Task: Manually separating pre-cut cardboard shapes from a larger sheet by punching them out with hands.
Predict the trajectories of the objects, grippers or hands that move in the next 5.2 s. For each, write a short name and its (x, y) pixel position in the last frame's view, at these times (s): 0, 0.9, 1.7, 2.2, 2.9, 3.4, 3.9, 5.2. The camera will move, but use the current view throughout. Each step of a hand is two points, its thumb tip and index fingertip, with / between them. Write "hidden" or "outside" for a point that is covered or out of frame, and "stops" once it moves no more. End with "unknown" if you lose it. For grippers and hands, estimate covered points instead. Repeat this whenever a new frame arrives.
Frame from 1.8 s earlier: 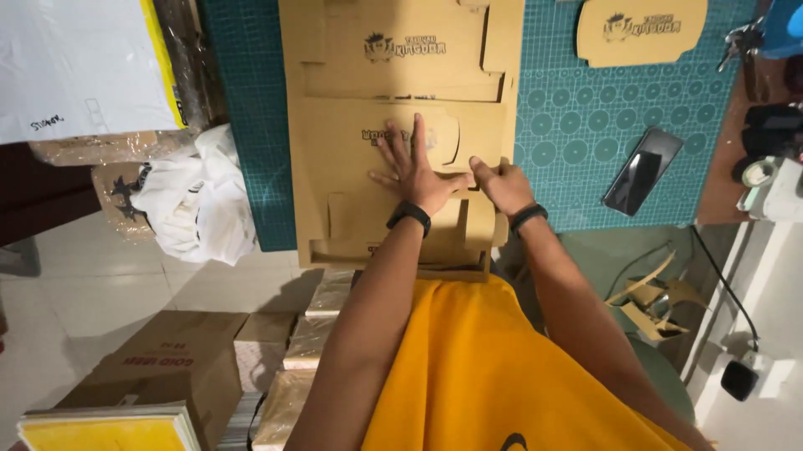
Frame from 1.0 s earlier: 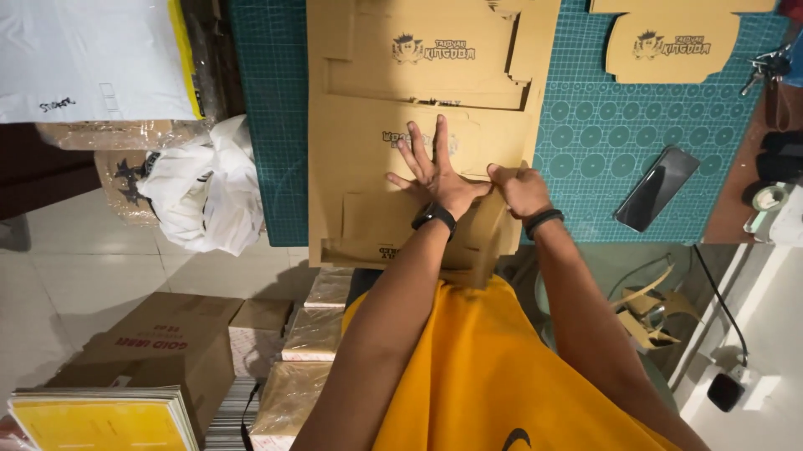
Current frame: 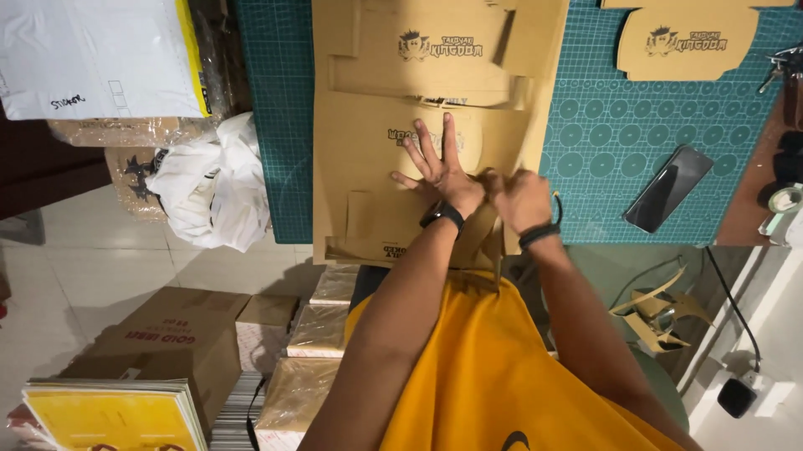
stack of die-cut brown cardboard sheets: (433, 115) (419, 121) (441, 93) (442, 100) (430, 101) (428, 102) stops
left hand: (490, 179)/(445, 120) (428, 157)/(432, 125) (342, 122)/(327, 115) (359, 123)/(348, 129) (387, 117)/(385, 85) (405, 113)/(400, 100) (407, 109)/(416, 101) (401, 113)/(409, 102)
right hand: (488, 177)/(503, 192) (426, 202)/(462, 236) (515, 164)/(537, 164) (372, 139)/(383, 164) (391, 138)/(389, 162) (397, 124)/(392, 157) (402, 118)/(388, 146) (407, 110)/(394, 132)

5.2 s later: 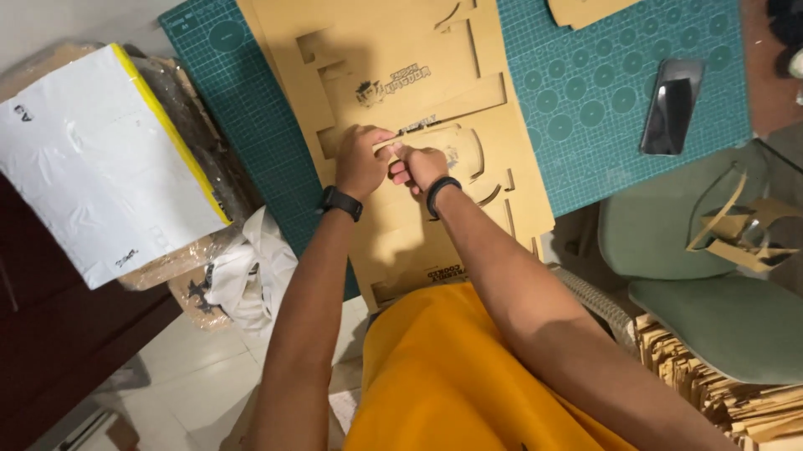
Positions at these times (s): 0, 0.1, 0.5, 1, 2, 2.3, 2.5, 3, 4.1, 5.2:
stack of die-cut brown cardboard sheets: (404, 130) (401, 133) (412, 135) (414, 136) (414, 135) (420, 134) (419, 139) stops
left hand: (390, 149)/(393, 136) (383, 153)/(379, 133) (346, 227)/(335, 216) (349, 221)/(338, 208) (358, 215)/(349, 212) (377, 222)/(358, 212) (363, 216)/(346, 212) (376, 214)/(355, 212) (369, 226)/(339, 216) (368, 212)/(341, 198)
right hand: (393, 144)/(390, 167) (392, 143)/(389, 169) (372, 210)/(383, 228) (359, 227)/(378, 236) (357, 227)/(374, 239) (367, 218)/(382, 230) (365, 221)/(379, 232) (384, 212)/(388, 219) (407, 243)/(420, 245) (388, 197)/(394, 213)

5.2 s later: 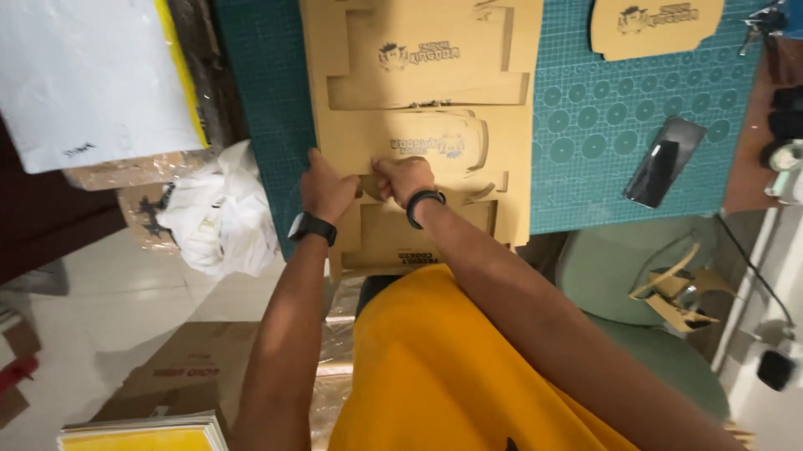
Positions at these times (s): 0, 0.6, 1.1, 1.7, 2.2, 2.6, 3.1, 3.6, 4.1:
stack of die-cut brown cardboard sheets: (424, 119) (426, 122) (425, 122) (424, 125) (431, 117) (427, 112) (423, 99) (446, 94) (433, 104)
left hand: (356, 178)/(332, 155) (368, 153)/(360, 160) (364, 159)/(368, 176) (336, 147)/(345, 164) (389, 158)/(381, 205) (353, 148)/(342, 166) (341, 128)/(360, 126) (398, 143)/(401, 166) (412, 149)/(406, 155)
right hand: (381, 167)/(382, 186) (379, 167)/(379, 185) (387, 174)/(388, 194) (374, 195)/(385, 198) (386, 183)/(396, 182) (396, 140)/(400, 164) (378, 139)/(392, 162) (398, 143)/(403, 158) (407, 144)/(417, 144)

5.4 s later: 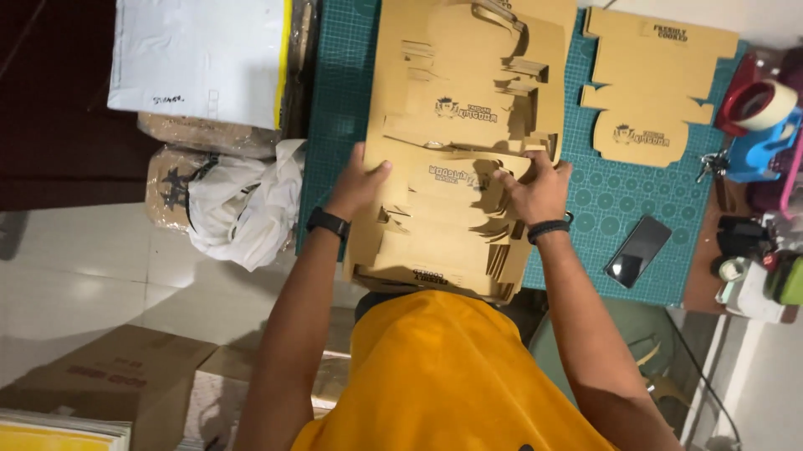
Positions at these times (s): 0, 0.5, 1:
stack of die-cut brown cardboard sheets: (462, 150) (464, 185) (451, 280)
left hand: (386, 163)/(370, 154) (377, 197)/(367, 168) (299, 355)/(290, 285)
right hand: (499, 178)/(526, 157) (536, 214)/(564, 180) (562, 297)/(624, 269)

